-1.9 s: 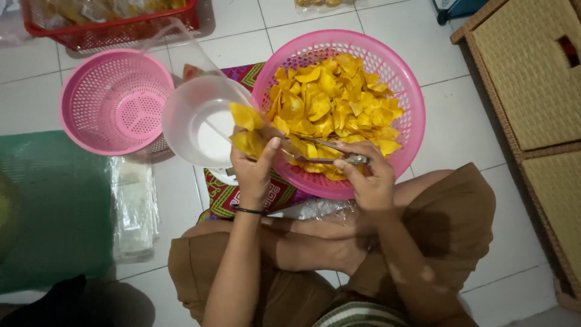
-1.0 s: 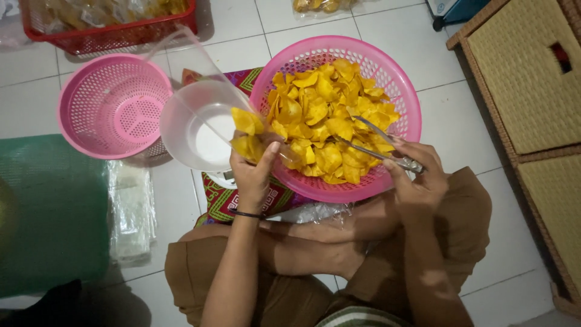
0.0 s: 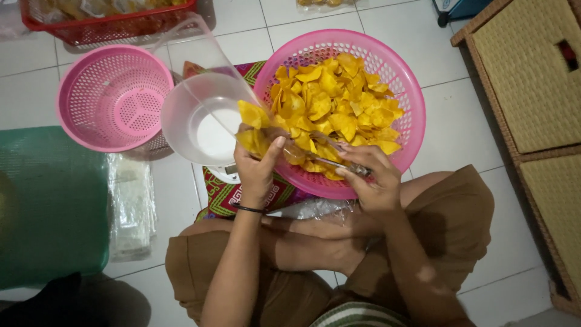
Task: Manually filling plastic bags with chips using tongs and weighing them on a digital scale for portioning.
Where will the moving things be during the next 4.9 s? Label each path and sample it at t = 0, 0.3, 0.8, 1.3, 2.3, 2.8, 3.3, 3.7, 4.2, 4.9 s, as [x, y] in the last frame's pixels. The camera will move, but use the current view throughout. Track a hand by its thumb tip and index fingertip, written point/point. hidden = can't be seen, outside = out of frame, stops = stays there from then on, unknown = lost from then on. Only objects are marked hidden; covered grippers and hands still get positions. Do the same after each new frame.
metal tongs: [336, 158] [352, 153] [392, 147] [477, 150] [495, 159] [495, 166] [499, 174] [499, 173] [399, 171] [396, 166]
clear plastic bag of chips: [241, 107] [241, 107] [255, 109] [328, 131] [331, 134] [334, 134] [334, 134] [334, 133] [316, 112] [320, 114]
yellow chip: hidden hidden hidden [380, 97] [388, 101] [388, 112] [397, 125] hidden hidden hidden
left hand: [283, 141]/[263, 120] [284, 141]/[265, 122] [291, 145]/[272, 127] [317, 165]/[307, 134] [319, 167]/[312, 138] [319, 168]/[312, 139] [318, 169]/[311, 139] [318, 168]/[311, 138] [314, 159]/[303, 129] [313, 162]/[303, 131]
right hand: [335, 169]/[341, 155] [351, 161]/[358, 153] [401, 150]/[411, 146] [522, 172]/[533, 162] [556, 199]/[567, 180] [553, 199]/[566, 190] [559, 212]/[557, 186] [563, 216]/[554, 199] [405, 187]/[414, 163] [402, 175]/[407, 155]

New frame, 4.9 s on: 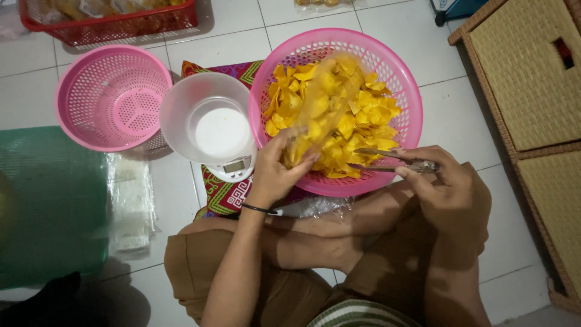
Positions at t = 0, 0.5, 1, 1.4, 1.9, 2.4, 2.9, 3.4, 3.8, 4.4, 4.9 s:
metal tongs: [396, 163] [406, 160] [400, 162] [405, 162] [394, 165] [500, 158] [492, 151] [471, 161] [472, 163] [436, 151] [339, 165]
clear plastic bag of chips: [320, 111] [319, 112] [319, 112] [319, 112] [319, 112] [332, 128] [343, 137] [348, 141] [347, 141] [245, 104] [236, 103]
yellow chip: hidden hidden hidden hidden hidden [418, 116] [400, 115] hidden hidden hidden hidden
left hand: [313, 159]/[303, 128] [314, 159]/[304, 129] [314, 159]/[303, 128] [313, 159]/[304, 129] [315, 160]/[302, 131] [319, 162]/[311, 134] [321, 165]/[317, 137] [318, 171]/[321, 136] [321, 168]/[320, 137] [285, 143]/[268, 118] [278, 137]/[259, 116]
right hand: [402, 172]/[407, 152] [413, 170]/[415, 153] [405, 168]/[408, 154] [418, 168]/[421, 155] [403, 169]/[407, 159] [574, 195]/[569, 174] [555, 168]/[555, 156] [523, 168]/[528, 155] [532, 179]/[531, 161] [474, 163]/[482, 151] [339, 176]/[345, 163]

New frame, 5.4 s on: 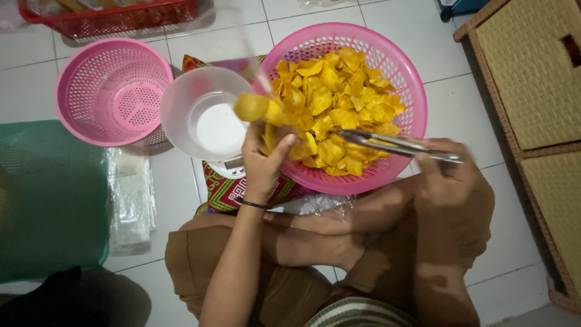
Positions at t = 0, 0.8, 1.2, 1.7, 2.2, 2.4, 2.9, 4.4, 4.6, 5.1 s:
metal tongs: [401, 147] [500, 185] [494, 180] [494, 175] [501, 165] [492, 156] [395, 143] [395, 144] [467, 148] [484, 163]
clear plastic bag of chips: [256, 102] [338, 133] [347, 137] [347, 139] [321, 114] [256, 106] [260, 107] [253, 109] [290, 105] [342, 128]
yellow chip: hidden hidden hidden hidden hidden hidden hidden hidden [379, 112] [389, 120]
left hand: [291, 139]/[272, 114] [325, 164]/[316, 135] [327, 169]/[323, 139] [324, 167]/[323, 137] [316, 162]/[306, 134] [291, 142]/[281, 108] [291, 139]/[277, 107] [300, 141]/[275, 112] [303, 150]/[288, 128] [311, 161]/[311, 124]
right hand: [418, 155]/[427, 149] outside/[561, 203] outside/[560, 198] [578, 212]/[564, 191] outside/[570, 182] [552, 196]/[559, 171] [405, 147]/[420, 139] [416, 148]/[422, 144] [507, 167]/[525, 156] [544, 202]/[557, 183]

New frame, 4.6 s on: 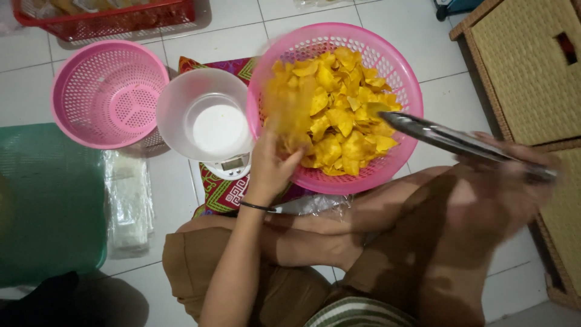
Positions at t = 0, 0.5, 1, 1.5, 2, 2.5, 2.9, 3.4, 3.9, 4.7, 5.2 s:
metal tongs: [466, 145] [482, 160] [478, 158] [405, 134] [404, 129] [409, 131] [409, 131] [404, 131] [407, 130] [419, 132] [366, 161]
clear plastic bag of chips: [289, 104] [341, 128] [336, 118] [205, 91] [225, 92] [225, 92] [225, 92] [225, 92] [225, 92] [228, 89] [229, 83]
yellow chip: [378, 111] [387, 118] hidden hidden hidden hidden hidden hidden hidden hidden hidden
left hand: [302, 149]/[287, 128] [310, 160]/[310, 124] [312, 160]/[305, 124] [235, 118]/[207, 104] [205, 123]/[169, 113] [170, 152]/[177, 151] [226, 173]/[205, 160] [232, 173]/[207, 159] [222, 174]/[203, 160] [227, 110]/[199, 101] [225, 114]/[208, 106]
right hand: [506, 164]/[523, 153] [543, 199]/[556, 180] [534, 199]/[546, 178] [414, 142]/[426, 134] [405, 132]/[416, 127] [415, 137]/[426, 131] [415, 136]/[428, 130] [413, 136]/[425, 132] [417, 134]/[428, 129] [430, 137]/[442, 134] [368, 172]/[376, 158]

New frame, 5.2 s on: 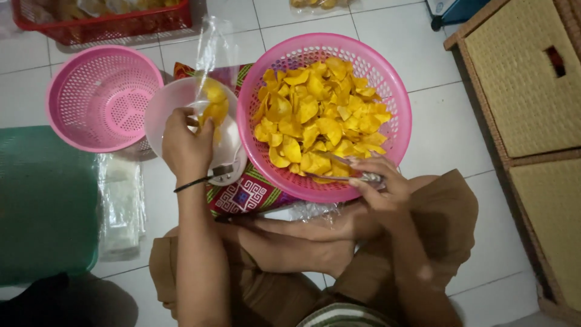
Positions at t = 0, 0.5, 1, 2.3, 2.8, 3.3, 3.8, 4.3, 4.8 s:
metal tongs: [345, 171] [362, 157] [386, 148] [364, 150] [499, 137] [484, 151] [484, 146] [364, 163] [359, 167]
clear plastic bag of chips: [214, 92] [162, 76] [194, 102] [258, 88] [331, 110] [338, 113] [309, 93] [183, 93] [212, 108]
yellow chip: hidden hidden hidden hidden [430, 85] [396, 93] hidden hidden hidden
left hand: [210, 122]/[192, 115] [179, 99]/[180, 90] [202, 105]/[211, 88] [266, 126]/[254, 92] [313, 146]/[296, 119] [314, 146]/[299, 119] [302, 138]/[285, 111] [207, 112]/[180, 109] [193, 117]/[165, 109]
right hand: [347, 182]/[355, 168] [371, 169]/[380, 158] [406, 166]/[411, 150] [377, 156]/[385, 151] [560, 174]/[561, 163] [529, 179]/[540, 168] [528, 182]/[540, 168] [360, 169]/[366, 156] [355, 172]/[358, 156]

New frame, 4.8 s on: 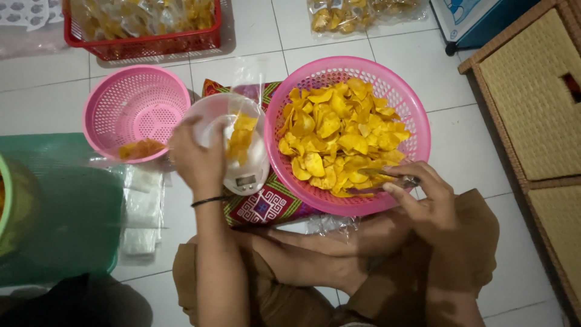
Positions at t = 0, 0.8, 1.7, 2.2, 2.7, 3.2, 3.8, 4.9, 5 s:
metal tongs: [385, 182] [348, 202] [392, 188] [375, 194] [367, 177] [384, 178] [376, 176] [463, 181] [497, 191]
clear plastic bag of chips: [243, 123] [243, 123] [242, 115] [211, 95] [277, 114] [322, 117] [302, 115] [340, 117] [343, 119]
yellow chip: hidden hidden hidden hidden hidden hidden hidden [393, 143] [414, 135]
left hand: [225, 129]/[201, 120] [201, 123]/[173, 115] [245, 138]/[231, 123] [224, 117]/[216, 112] [299, 138]/[277, 110] [326, 153]/[305, 135] [317, 143]/[294, 134] [320, 157]/[313, 127] [320, 158]/[314, 129]
right hand: [381, 187]/[384, 171] [340, 209]/[360, 171] [380, 195]/[386, 179] [366, 205]/[370, 180] [357, 187]/[363, 162] [370, 182]/[378, 167] [358, 188]/[374, 165] [463, 187]/[472, 175] [506, 202]/[511, 188]

